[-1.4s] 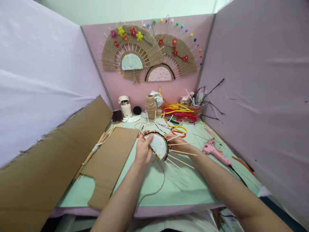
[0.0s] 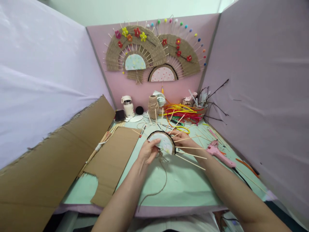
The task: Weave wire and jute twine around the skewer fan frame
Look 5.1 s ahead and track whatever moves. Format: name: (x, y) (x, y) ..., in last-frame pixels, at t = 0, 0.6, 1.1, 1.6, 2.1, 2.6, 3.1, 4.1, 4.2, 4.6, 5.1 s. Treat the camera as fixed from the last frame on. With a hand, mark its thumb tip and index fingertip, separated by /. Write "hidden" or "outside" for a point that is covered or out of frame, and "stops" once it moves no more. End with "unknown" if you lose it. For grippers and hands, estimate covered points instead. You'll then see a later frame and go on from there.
semicircular skewer fan frame: (163, 142) (165, 145) (165, 146) (165, 148) (155, 138) (153, 137) (154, 138) (155, 141) (154, 141) (158, 144) (153, 139)
black wire cord: (172, 137) (175, 136) (177, 136) (186, 131) (181, 138) (178, 138) (179, 138) (180, 138) (180, 138) (185, 133) (182, 131)
left hand: (161, 139)/(160, 135) (165, 143)/(160, 132) (165, 143)/(162, 134) (164, 143)/(162, 134) (152, 135)/(149, 127) (149, 134)/(147, 124) (149, 134)/(148, 127) (148, 134)/(147, 124) (149, 135)/(148, 124) (154, 137)/(152, 125) (149, 133)/(144, 122)
right hand: (169, 139)/(166, 136) (175, 136)/(175, 137) (179, 133)/(180, 135) (194, 120)/(197, 127) (180, 129)/(185, 131) (177, 137)/(179, 138) (177, 138)/(180, 138) (179, 140)/(183, 142) (180, 136)/(184, 138) (189, 123)/(191, 128) (185, 126)/(190, 131)

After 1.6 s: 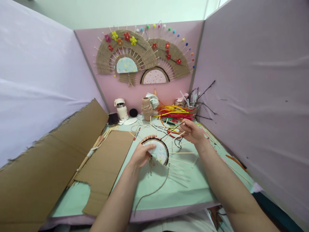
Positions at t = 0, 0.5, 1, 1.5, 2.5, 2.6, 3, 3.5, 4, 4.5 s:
semicircular skewer fan frame: (158, 150) (148, 140) (146, 139) (147, 140) (148, 143) (147, 144) (151, 146) (146, 141) (143, 137) (146, 138)
black wire cord: (178, 131) (174, 139) (170, 139) (171, 139) (172, 139) (173, 139) (177, 134) (174, 132) (170, 150) (168, 143)
left hand: (156, 145)/(155, 136) (145, 138)/(142, 130) (141, 136)/(139, 127) (141, 137)/(141, 130) (141, 137)/(140, 126) (141, 138)/(140, 127) (147, 139)/(145, 127) (141, 136)/(137, 125) (136, 134)/(132, 125) (140, 135)/(134, 126)
right hand: (184, 121)/(188, 127) (172, 130)/(177, 132) (169, 138)/(172, 138) (170, 139)/(172, 139) (171, 141)/(175, 143) (173, 137)/(176, 139) (180, 124)/(183, 129) (176, 127)/(181, 132) (163, 148)/(160, 146) (155, 150)/(152, 138)

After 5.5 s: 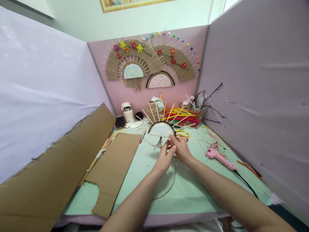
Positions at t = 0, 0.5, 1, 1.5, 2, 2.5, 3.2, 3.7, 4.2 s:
semicircular skewer fan frame: (162, 129) (149, 134) (145, 136) (146, 135) (142, 136) (143, 134) (141, 134) (140, 135) (145, 135)
black wire cord: (174, 155) (166, 146) (166, 144) (175, 138) (177, 139) (166, 146) (170, 138) (169, 146) (164, 152)
left hand: (175, 146)/(173, 140) (153, 134)/(158, 131) (149, 135)/(155, 133) (151, 135)/(152, 134) (145, 134)/(148, 133) (150, 135)/(150, 134) (150, 136)/(148, 135) (148, 135)/(146, 135) (152, 136)/(152, 136)
right hand: (170, 135)/(174, 143) (161, 147)/(160, 141) (164, 143)/(164, 148) (176, 129)/(178, 136) (175, 131)/(179, 136) (166, 148)/(170, 153) (171, 138)/(175, 142) (172, 149)/(175, 152) (164, 157)/(169, 160)

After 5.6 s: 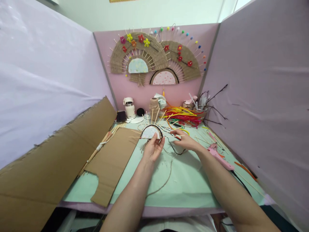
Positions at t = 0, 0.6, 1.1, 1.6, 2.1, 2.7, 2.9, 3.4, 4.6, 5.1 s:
semicircular skewer fan frame: (152, 133) (154, 133) (154, 133) (165, 126) (164, 125) (155, 127) (154, 127) (150, 132) (143, 128) (142, 128)
black wire cord: (176, 150) (180, 144) (181, 145) (175, 148) (176, 150) (163, 153) hidden hidden (159, 145) (158, 144)
left hand: (156, 133)/(156, 133) (159, 134)/(161, 135) (161, 134)/(161, 137) (176, 149)/(176, 141) (166, 134)/(175, 123) (159, 137)/(151, 121) (150, 138)/(146, 126) (151, 141)/(141, 130) (143, 139)/(138, 129) (142, 138)/(136, 128)
right hand: (174, 141)/(170, 134) (165, 144)/(163, 136) (164, 140)/(164, 138) (173, 129)/(171, 132) (168, 130)/(169, 134) (160, 135)/(156, 133) (147, 139)/(143, 138) (150, 135)/(147, 135) (181, 135)/(181, 134) (188, 133)/(186, 130)

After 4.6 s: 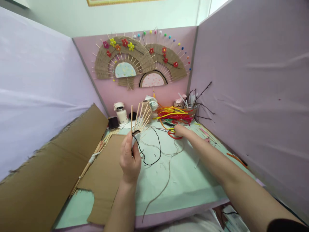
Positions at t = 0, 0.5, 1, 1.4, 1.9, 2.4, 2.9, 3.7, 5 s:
semicircular skewer fan frame: (137, 134) (135, 135) (142, 128) (144, 129) (145, 131) (144, 132) (132, 137) (109, 141) (146, 165)
black wire cord: (154, 148) (154, 148) (155, 148) (158, 144) (160, 144) (159, 144) (156, 135) stops
red and yellow scissors: (173, 133) (177, 132) (170, 146) (160, 170) (156, 169) (155, 167) (164, 160) (177, 133) (179, 135)
left hand: (137, 145)/(130, 137) (136, 144)/(129, 135) (141, 138)/(142, 124) (142, 139)/(143, 126) (144, 143)/(144, 130) (144, 145)/(143, 132) (134, 142)/(126, 131) (110, 142)/(88, 136) (142, 158)/(133, 147)
right hand: (176, 135)/(176, 134) (182, 131)/(180, 129) unknown

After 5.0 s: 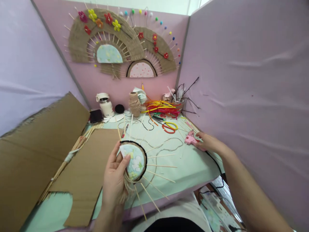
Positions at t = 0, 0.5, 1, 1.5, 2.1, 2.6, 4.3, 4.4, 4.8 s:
semicircular skewer fan frame: (133, 160) (139, 163) (143, 167) (146, 170) (147, 170) (147, 170) (122, 158) (123, 152) (134, 134)
pink hot glue gun: (192, 139) (206, 131) (193, 143) (169, 165) (169, 163) (169, 163) (194, 138) (193, 143) (211, 159)
left hand: (128, 153)/(118, 142) (135, 156)/(126, 144) (139, 164)/(129, 148) (142, 167)/(133, 152) (142, 167)/(134, 153) (142, 167)/(134, 153) (118, 155)/(104, 142) (118, 150)/(103, 137) (134, 142)/(124, 130)
right hand: (194, 143)/(195, 137) (205, 134)/(203, 130) unknown

